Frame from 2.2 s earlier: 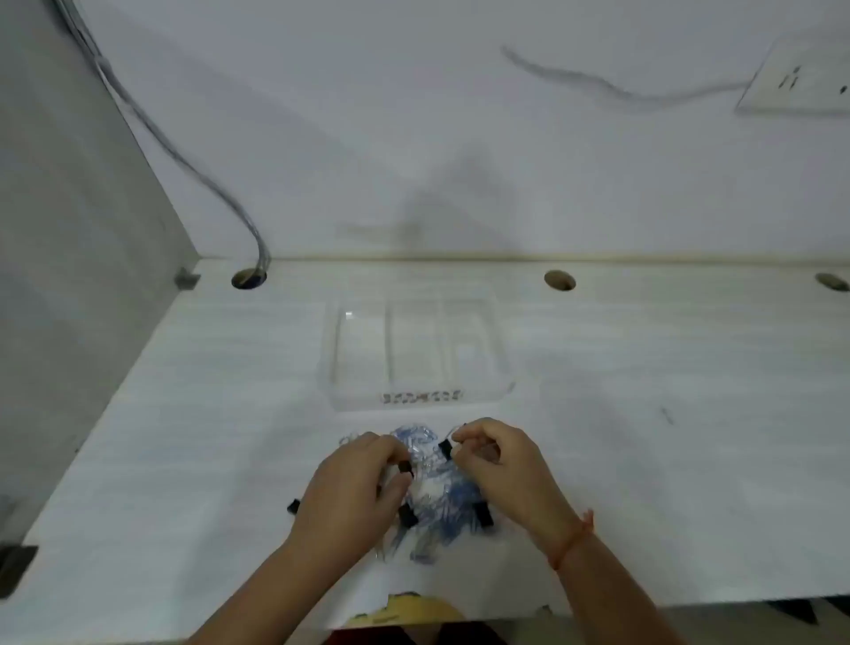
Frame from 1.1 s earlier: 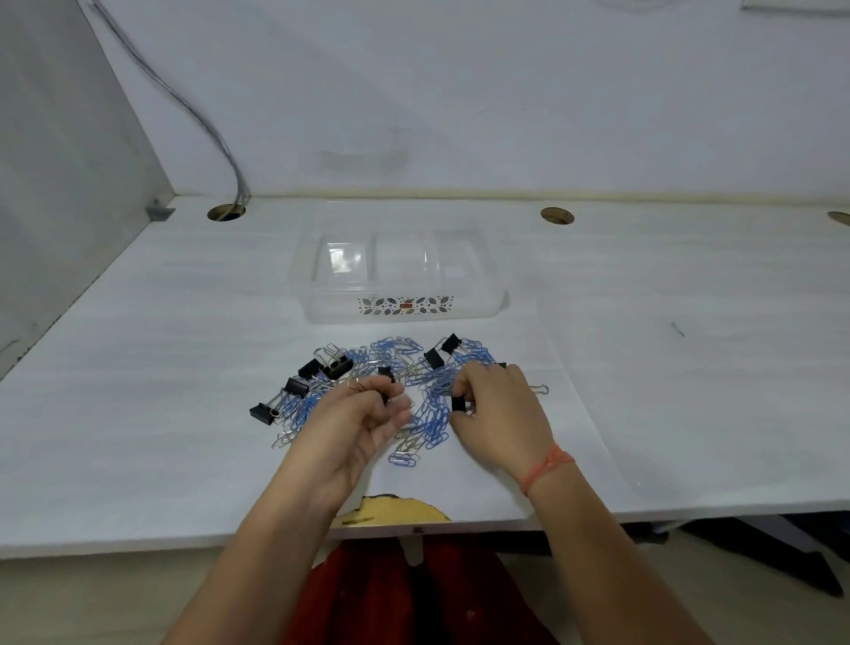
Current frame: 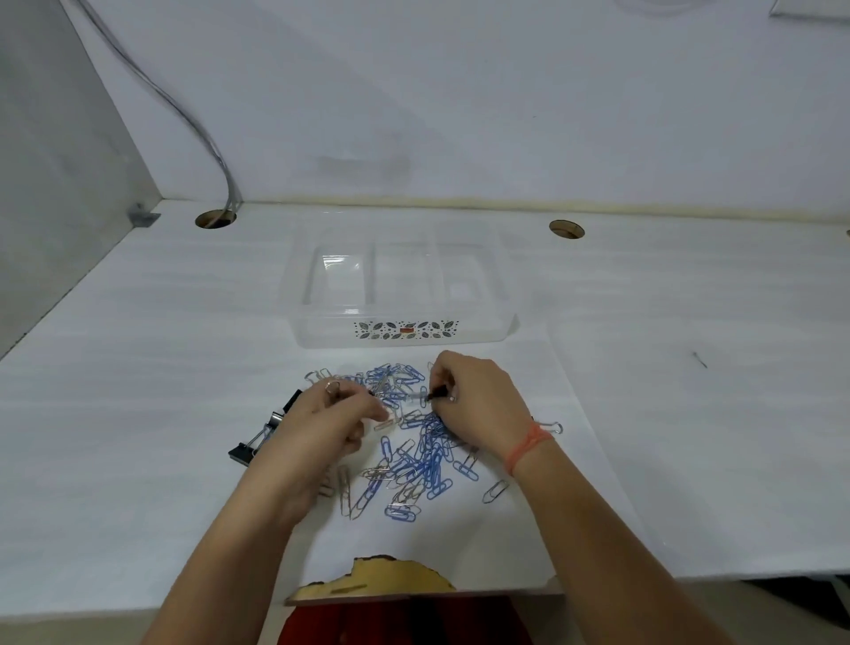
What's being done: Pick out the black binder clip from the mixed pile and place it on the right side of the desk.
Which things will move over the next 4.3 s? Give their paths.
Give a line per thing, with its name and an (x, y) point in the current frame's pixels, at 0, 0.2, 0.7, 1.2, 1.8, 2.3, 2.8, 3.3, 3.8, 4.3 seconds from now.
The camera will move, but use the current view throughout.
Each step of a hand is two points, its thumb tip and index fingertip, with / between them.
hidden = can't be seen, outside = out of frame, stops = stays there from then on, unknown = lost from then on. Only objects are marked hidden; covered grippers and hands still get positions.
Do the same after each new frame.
bunch of black binder clips: (440, 392) (487, 361) (543, 419) (528, 428) (579, 417) (529, 415) (543, 403) (590, 467) (574, 457) (544, 459)
left hand: (382, 404)/(376, 401) (378, 423)/(390, 391) (453, 357)/(454, 336) (458, 376)/(445, 358) (453, 397)/(490, 373) (480, 380)/(496, 394) (451, 367)/(470, 390) (535, 404)/(588, 418) (555, 389)/(578, 394) (494, 467)/(512, 441)
right hand: (440, 393)/(430, 385) (477, 368)/(470, 353) (520, 416)/(522, 396) (500, 430)/(534, 431) (598, 365)/(566, 387) (512, 408)/(510, 384) (528, 388)/(515, 397) (635, 415)/(608, 452) (614, 424)/(585, 416) (526, 446)/(528, 432)

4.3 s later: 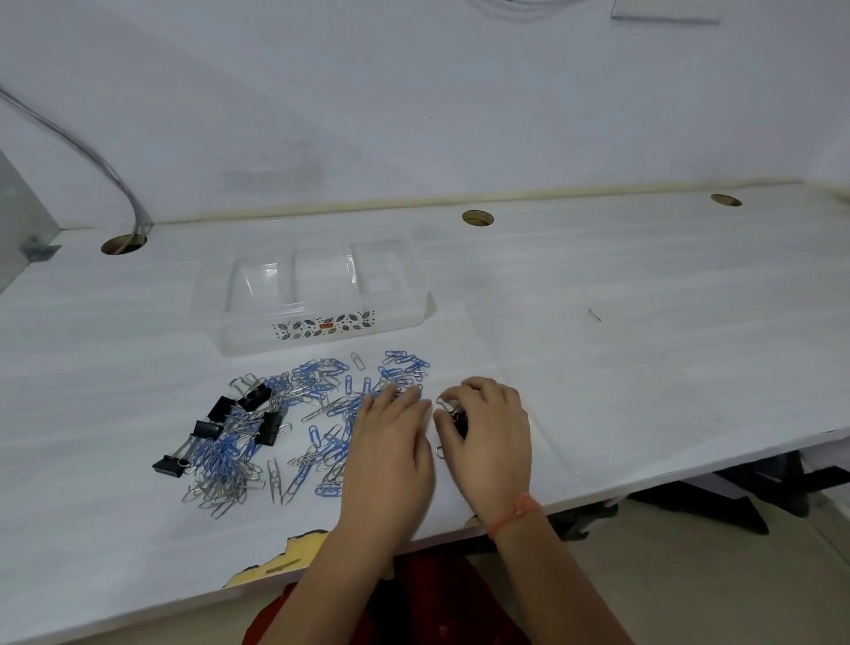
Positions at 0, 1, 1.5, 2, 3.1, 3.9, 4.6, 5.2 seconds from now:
bunch of black binder clips: (458, 420) (487, 431) stops
bunch of black binder clips: (223, 422) (223, 422) (209, 425) (201, 433) (210, 438) (241, 402) (293, 389) (82, 475)
left hand: (413, 435)/(430, 410) (184, 462)/(184, 438) (135, 472)/(144, 441) (165, 433)/(160, 406) (177, 462)/(190, 446) (142, 396)/(158, 412) (251, 389)/(247, 369) (62, 469)/(66, 481)
right hand: (443, 413)/(445, 401) (262, 432)/(253, 402) (282, 387)/(275, 369) (216, 455)/(199, 411) (244, 411)/(202, 388) (298, 327)/(287, 352) (311, 345)/(305, 364) (90, 385)/(70, 417)

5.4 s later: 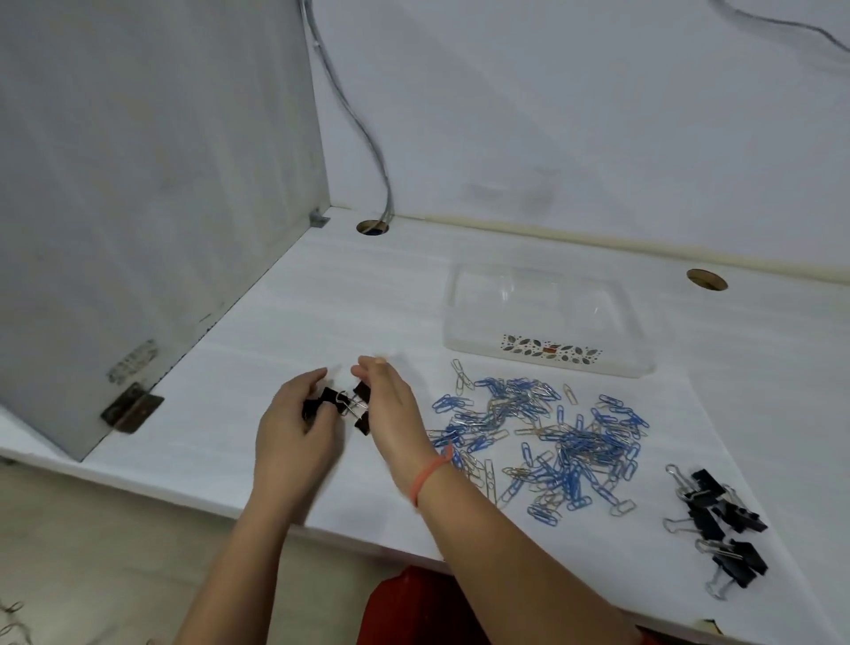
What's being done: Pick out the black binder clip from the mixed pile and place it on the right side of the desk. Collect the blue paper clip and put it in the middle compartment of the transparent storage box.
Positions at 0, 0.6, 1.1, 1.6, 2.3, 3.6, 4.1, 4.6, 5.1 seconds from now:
bunch of black binder clips: (339, 406) (346, 405) (320, 410) stops
bunch of blue and silver paper clips: (541, 442) (541, 442) (540, 448) (534, 448) (522, 443) (521, 453) (521, 453) (513, 442) (516, 443)
left hand: (324, 402)/(328, 365) (323, 398)/(329, 383) (481, 447)/(478, 414) (463, 399)/(465, 388) (485, 377)/(491, 370) (457, 521)/(456, 458) (501, 517)/(490, 480) (483, 474)/(482, 459) (484, 492)/(453, 384)
right hand: (370, 365)/(349, 361) (475, 407)/(467, 387) (547, 473)/(550, 426) (606, 429)/(587, 409) (567, 386)/(549, 369) (659, 474)/(637, 454) (601, 525)/(612, 480) (531, 521)/(548, 463) (563, 504)/(570, 404)

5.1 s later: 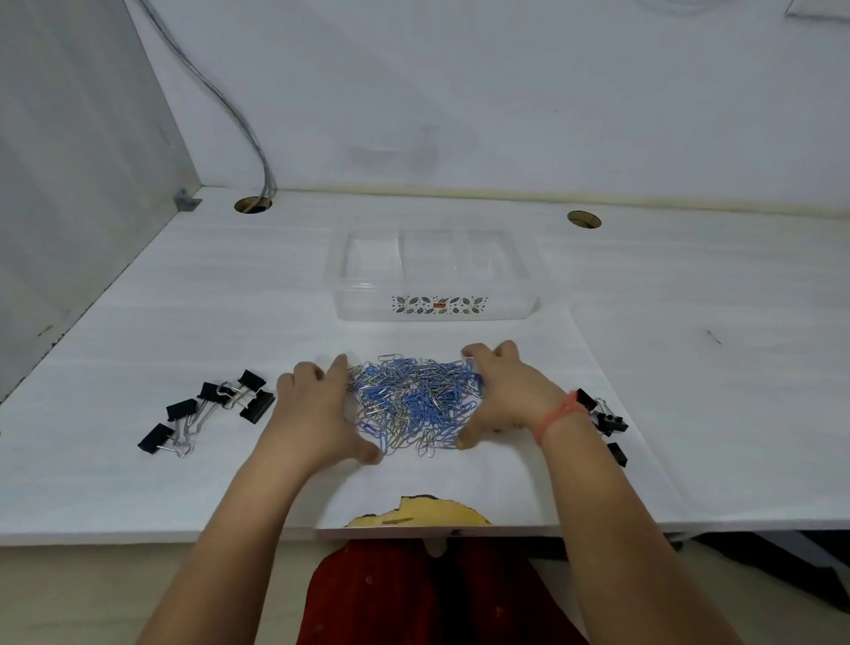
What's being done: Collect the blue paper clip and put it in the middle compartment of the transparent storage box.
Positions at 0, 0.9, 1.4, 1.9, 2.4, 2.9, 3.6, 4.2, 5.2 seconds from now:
bunch of blue and silver paper clips: (413, 400) (417, 374) (444, 227) (434, 265) stops
bunch of blue and silver paper clips: hidden hidden (416, 404) (416, 404) (416, 404) (404, 399) (411, 418) (409, 384) (436, 255)
left hand: (383, 454)/(345, 355) (407, 381)/(417, 356) (432, 244)/(441, 221) (417, 250)/(433, 233) (403, 378)/(393, 341) (355, 387)/(370, 355) (394, 479)/(372, 387) (388, 390)/(397, 378) (423, 254)/(433, 243)
right hand: (459, 447)/(462, 353) (434, 379)/(425, 376) (449, 248)/(446, 235) (457, 248)/(450, 245) (459, 403)/(455, 343) (433, 353)/(414, 337) (439, 463)/(436, 374) (417, 390)/(405, 377) (452, 260)/(447, 253)

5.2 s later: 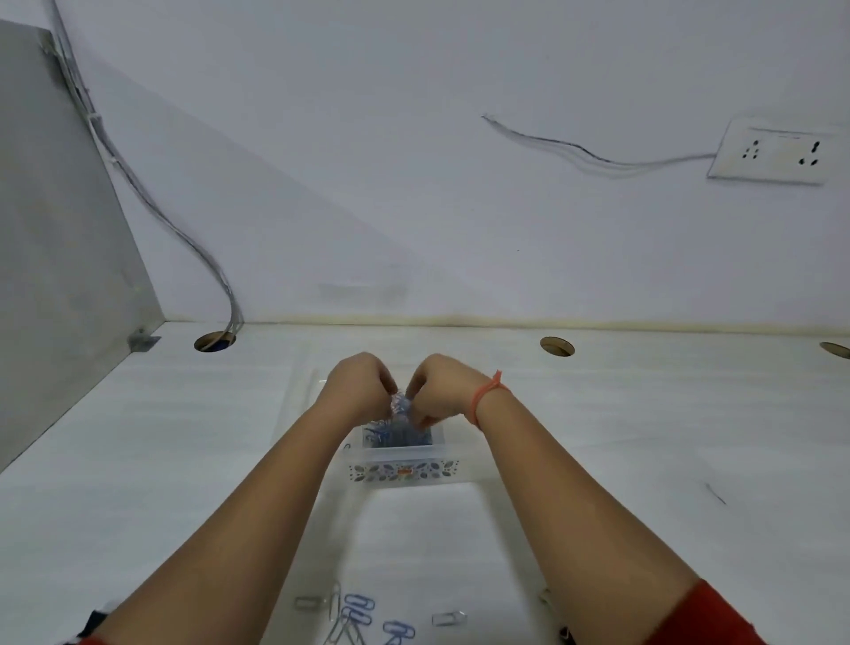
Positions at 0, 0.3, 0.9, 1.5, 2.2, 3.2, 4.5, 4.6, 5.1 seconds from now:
small bunch of blue and silver paper clips: (365, 620) (365, 620) (373, 628) (367, 614) (372, 610) (395, 628) (423, 622) outside (443, 578)
left hand: (385, 411)/(397, 395) (379, 401)/(395, 395) (343, 644)/(364, 599) outside/(376, 600) (342, 606)/(350, 604) (352, 612)/(355, 613) (417, 590)/(406, 593) (431, 609)/(416, 594) (412, 571)/(432, 569)
right hand: (417, 419)/(412, 408) (438, 411)/(417, 406) outside/(382, 611) (376, 638)/(372, 607) (394, 609)/(390, 600) (401, 579)/(427, 597) outside outside (461, 551)/(454, 541)

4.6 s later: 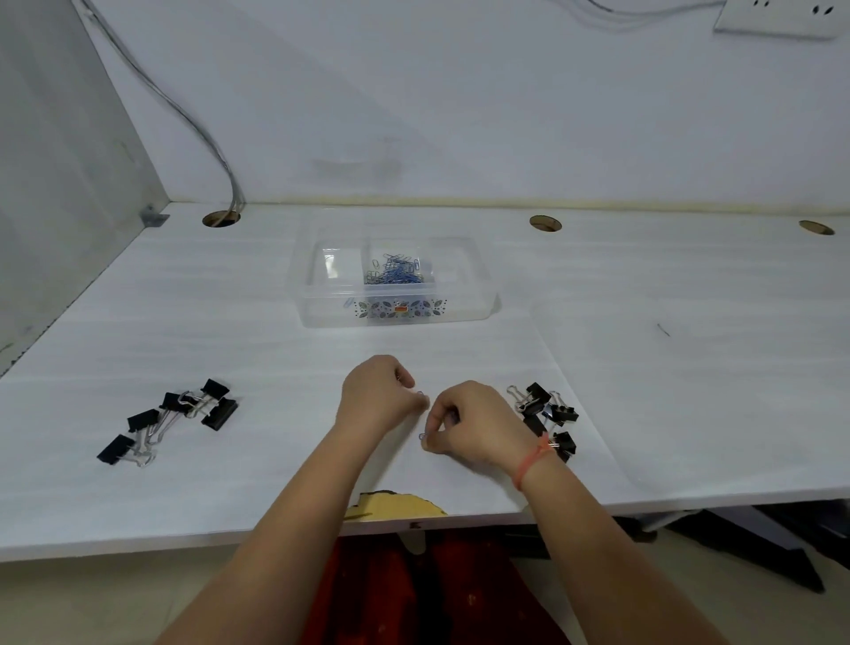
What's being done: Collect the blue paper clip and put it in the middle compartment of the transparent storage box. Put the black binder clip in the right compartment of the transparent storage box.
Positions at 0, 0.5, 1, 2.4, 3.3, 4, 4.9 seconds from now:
bunch of black binder clips: (547, 418) (547, 418) (547, 418) (547, 418) (547, 418) (547, 418) (466, 395)
small bunch of blue and silver paper clips: (425, 418) (432, 371) (400, 255) hidden hidden hidden hidden
left hand: (423, 395)/(412, 388) (407, 365)/(423, 362) (377, 207)/(400, 240) (294, 265)/(295, 247) (290, 252)/(290, 241) (431, 332)/(435, 320) (410, 407)/(413, 363)
right hand: (421, 441)/(428, 434) (446, 351)/(440, 343) (410, 207)/(396, 218) (342, 285)/(335, 287) (371, 248)/(374, 248) (476, 334)/(471, 315) (514, 384)/(488, 356)

